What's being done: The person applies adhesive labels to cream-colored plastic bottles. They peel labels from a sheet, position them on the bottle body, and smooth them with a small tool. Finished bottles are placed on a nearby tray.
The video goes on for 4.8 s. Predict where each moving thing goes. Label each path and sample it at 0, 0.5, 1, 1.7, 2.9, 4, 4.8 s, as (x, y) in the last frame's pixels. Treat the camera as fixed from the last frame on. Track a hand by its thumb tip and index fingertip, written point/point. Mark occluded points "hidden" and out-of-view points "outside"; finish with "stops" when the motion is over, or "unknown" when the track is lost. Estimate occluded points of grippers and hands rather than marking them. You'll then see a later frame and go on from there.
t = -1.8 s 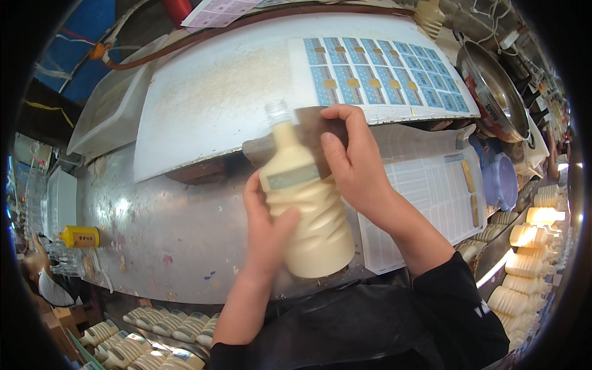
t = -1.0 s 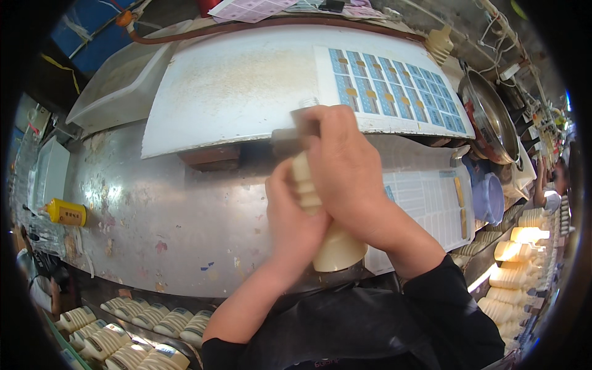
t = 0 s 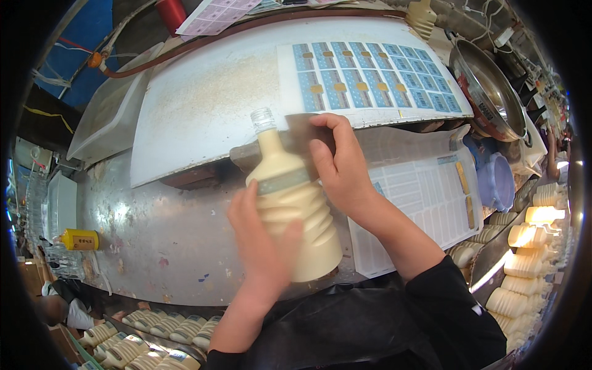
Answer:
brown scraper card: (306, 136) (279, 137) (245, 145) (307, 133) (399, 143) hidden (409, 232)
left hand: (280, 217)/(243, 184) (310, 222)/(255, 189) (310, 220)/(261, 183) (309, 233)/(248, 184) (297, 235)/(239, 184) (288, 250)/(244, 212) (286, 249)/(244, 209)
right hand: (315, 142)/(315, 119) (290, 144)/(287, 118) (258, 165)/(250, 140) (316, 136)/(316, 114) (400, 142)/(395, 129) (401, 127)/(397, 114) (400, 203)/(399, 191)

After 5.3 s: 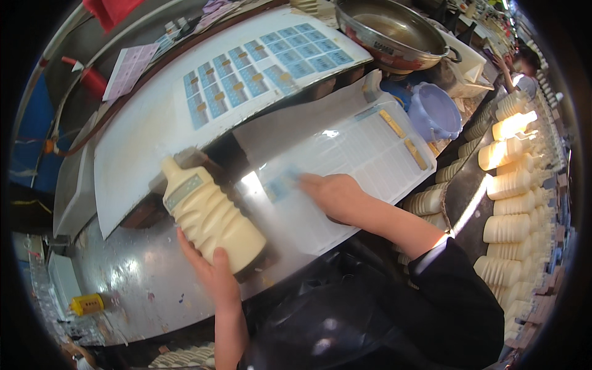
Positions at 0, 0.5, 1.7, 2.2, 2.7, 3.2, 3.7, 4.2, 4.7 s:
small blue barcode label: (292, 178) (318, 206) (342, 209) (343, 209) (350, 228) (221, 270) (235, 253) stops
left hand: (218, 251)/(178, 228) (217, 244)/(179, 227) (217, 252)/(191, 235) (216, 254)/(189, 237) (248, 260)/(199, 243) (226, 259)/(198, 238) (221, 249)/(200, 234) (229, 252)/(198, 236) (228, 255)/(200, 236)
right hand: (321, 196)/(306, 185) (344, 221)/(330, 207) (353, 227)/(343, 212) (353, 230)/(344, 214) (358, 236)/(355, 224) (251, 265)/(246, 258) (262, 275)/(259, 264) (248, 241)/(254, 206) (249, 236)/(254, 206)

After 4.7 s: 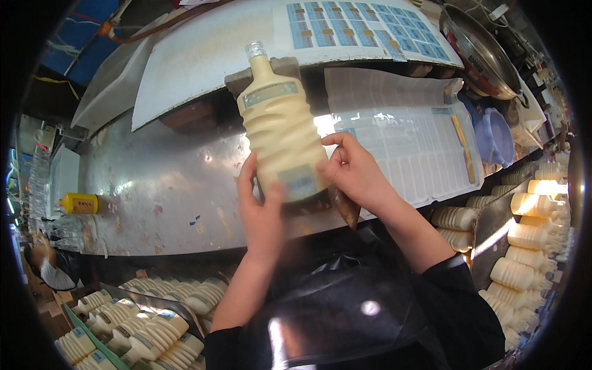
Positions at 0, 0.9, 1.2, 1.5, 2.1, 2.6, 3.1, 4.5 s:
brown scraper card: (347, 207) (343, 214) (342, 213) (342, 214) (342, 212) (307, 155) (324, 163) (290, 194)
left hand: (280, 184)/(254, 155) (287, 184)/(254, 155) (288, 184)/(255, 155) (288, 185)/(256, 155) (286, 184)/(255, 153) (299, 191)/(250, 154) (277, 176)/(248, 155) (252, 172)/(257, 153)
right hand: (313, 170)/(324, 145) (310, 178)/(324, 147) (310, 179)/(323, 148) (309, 178)/(324, 148) (312, 175)/(323, 146) (315, 162)/(313, 145) (321, 173)/(324, 144) (297, 204)/(292, 190)

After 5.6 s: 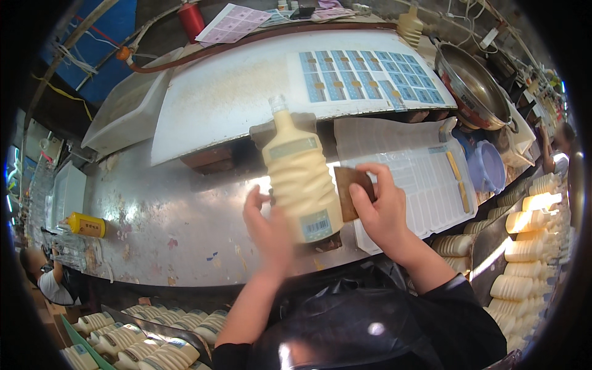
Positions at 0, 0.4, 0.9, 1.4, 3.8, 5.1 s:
cream ribbed bottle: (301, 180) (305, 182) (319, 230) hidden hidden hidden
brown scraper card: (352, 191) (336, 149) (357, 133) (286, 122) (522, 280) (518, 282)
small blue barcode label: (315, 225) (318, 228) (279, 321) outside hidden hidden
cream ribbed bottle: hidden hidden hidden hidden (514, 285) (513, 266)
left hand: (280, 206)/(258, 184) (271, 148)/(279, 140) (339, 206)/(311, 190) unknown
right hand: (353, 188)/(356, 168) (333, 139)/(334, 128) (357, 125)/(351, 111) (292, 107)/(278, 96) (540, 264)/(547, 268) (537, 262)/(540, 264)

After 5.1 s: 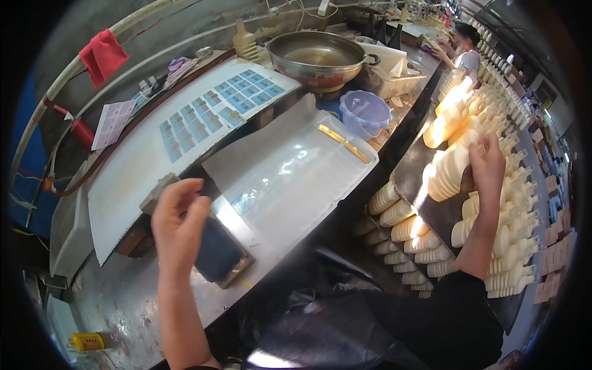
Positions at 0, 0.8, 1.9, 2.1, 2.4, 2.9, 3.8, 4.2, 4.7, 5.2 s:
brown scraper card: (469, 179) (248, 236) hidden hidden hidden hidden (261, 247) (227, 221) (216, 217) (213, 217)
cream ribbed bottle: (450, 170) (198, 226) (188, 234) (188, 234) (189, 234) (189, 229) (185, 223) stops
gold strip label: (357, 153) (357, 153) (357, 153) (355, 151) (353, 158) (349, 171) (236, 196) (168, 211) (165, 205) (165, 206)
left hand: (207, 201)/(200, 182) (197, 233)/(187, 220) (191, 255)/(162, 240) (189, 252)/(163, 239) (188, 249)/(162, 239) (191, 247)/(161, 238) (205, 229)/(199, 226) (166, 221)/(164, 222) (167, 225)/(166, 230) (166, 226)/(165, 230)
right hand: (476, 146)/(482, 145) (205, 223)/(202, 198) (364, 174)/(361, 165) (369, 167)/(366, 162) (360, 188)/(359, 176) (357, 202)/(347, 188) (222, 218)/(211, 205) (188, 204)/(193, 206) (183, 199)/(192, 202) (182, 200)/(191, 202)

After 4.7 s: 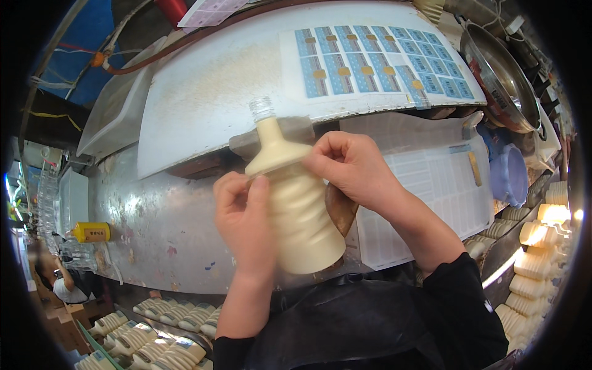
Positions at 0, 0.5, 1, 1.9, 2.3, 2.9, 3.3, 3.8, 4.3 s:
left hand: (261, 181)/(255, 186) (258, 180)/(254, 185) (255, 177)/(252, 181) (256, 180)/(251, 187) (251, 176)/(230, 160) (275, 169)/(253, 156) stops
right hand: (306, 159)/(312, 164) (303, 160)/(312, 166) (301, 160)/(313, 165) (300, 162)/(301, 151) (297, 161)/(305, 151) (299, 161)/(296, 150) stops

